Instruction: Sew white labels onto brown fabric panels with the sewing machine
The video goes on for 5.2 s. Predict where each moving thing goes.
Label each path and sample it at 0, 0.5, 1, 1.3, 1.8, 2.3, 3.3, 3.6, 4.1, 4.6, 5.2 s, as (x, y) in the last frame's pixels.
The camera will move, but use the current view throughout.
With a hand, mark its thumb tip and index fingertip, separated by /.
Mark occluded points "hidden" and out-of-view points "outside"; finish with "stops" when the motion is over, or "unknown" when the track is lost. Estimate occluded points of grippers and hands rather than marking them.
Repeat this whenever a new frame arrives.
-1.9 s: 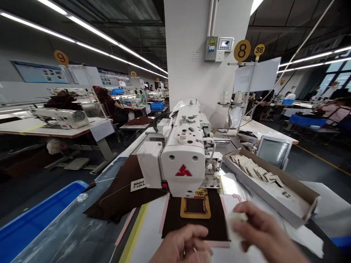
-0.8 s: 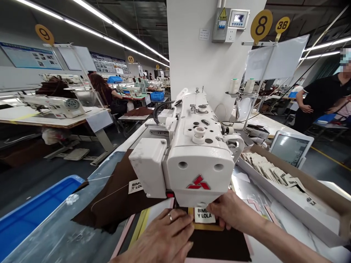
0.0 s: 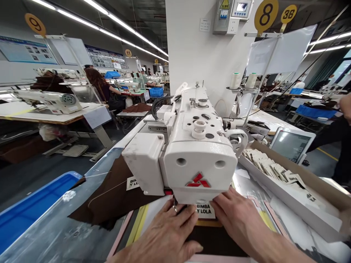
white BIMBA Y LOLA label: (204, 210) (203, 210) (196, 213) (195, 211) (195, 210) (195, 211) (195, 211) (197, 212) (196, 208) (197, 212) (197, 212)
brown fabric panel: (208, 232) (208, 232) (208, 232) (208, 232) (208, 232) (208, 232) (208, 232) (194, 231) (198, 231) (196, 232) (191, 229)
left hand: (197, 247)/(202, 219) (191, 242)/(201, 220) (185, 244)/(199, 218) (189, 246)/(200, 221) (189, 249)/(199, 221) (192, 251)/(199, 225) (186, 246)/(200, 220) (175, 241)/(192, 216) (195, 249)/(199, 213) (179, 239)/(196, 212) (172, 244)/(188, 211)
right hand: (213, 206)/(210, 211) (208, 226)/(202, 217) (201, 242)/(193, 217) (199, 245)/(192, 218) (202, 243)/(193, 222) (199, 245)/(195, 224) (201, 246)/(193, 216) (201, 246)/(195, 217) (200, 243)/(190, 216) (203, 239)/(195, 218) (202, 238)/(196, 217)

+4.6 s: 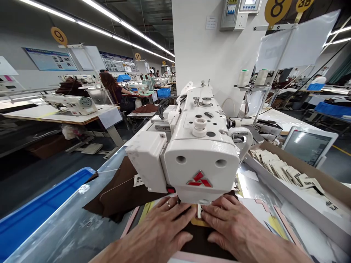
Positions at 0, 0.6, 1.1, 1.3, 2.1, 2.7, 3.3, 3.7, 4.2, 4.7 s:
white BIMBA Y LOLA label: (200, 211) (200, 210) (200, 212) (200, 210) (197, 208) (194, 207) (188, 209) (196, 209) stops
brown fabric panel: (199, 231) (194, 227) (195, 231) (194, 229) (193, 215) (189, 226) (190, 228) stops
left hand: (182, 236)/(199, 211) (176, 241)/(192, 209) (177, 242)/(194, 212) (178, 239)/(193, 210) (175, 225)/(186, 205) (159, 260)/(169, 223) (173, 235)/(186, 217) (183, 240)/(197, 215) (187, 242)/(200, 213) (188, 249)/(201, 213)
right hand: (206, 239)/(199, 217) (205, 238)/(200, 216) (206, 237)/(199, 218) (206, 233)/(199, 216) (206, 217)/(202, 211) (212, 240)/(205, 217) (194, 248)/(193, 220) (198, 250)/(195, 224) (202, 239)/(199, 226) (196, 241)/(197, 226)

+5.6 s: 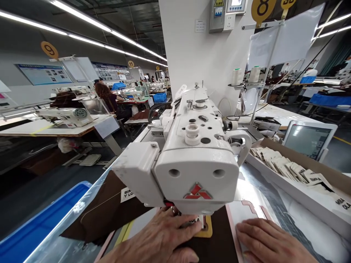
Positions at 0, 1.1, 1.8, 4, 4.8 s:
white BIMBA Y LOLA label: (194, 221) hidden hidden outside outside
brown fabric panel: (206, 237) (204, 224) (199, 227) outside outside
left hand: (192, 254)/(202, 231) (198, 253)/(201, 209) (176, 249)/(184, 213) outside outside
right hand: (249, 254)/(238, 238) (248, 244)/(239, 230) (253, 249)/(240, 234) outside outside

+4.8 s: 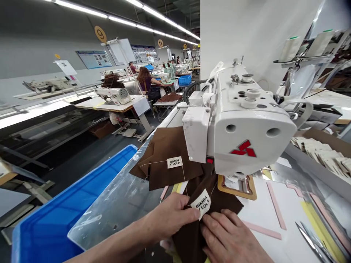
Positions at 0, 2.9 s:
white BIMBA Y LOLA label: (201, 205) (163, 173)
brown fabric panel: (200, 216) (154, 185)
left hand: (204, 218)/(190, 223) (154, 166)/(155, 177)

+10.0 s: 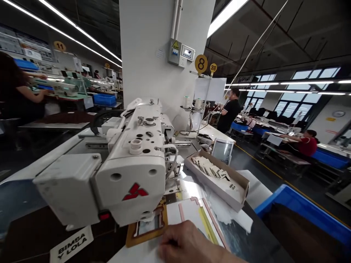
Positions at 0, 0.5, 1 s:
right hand: (163, 255)/(162, 258) (169, 241)/(169, 255) outside/(151, 254)

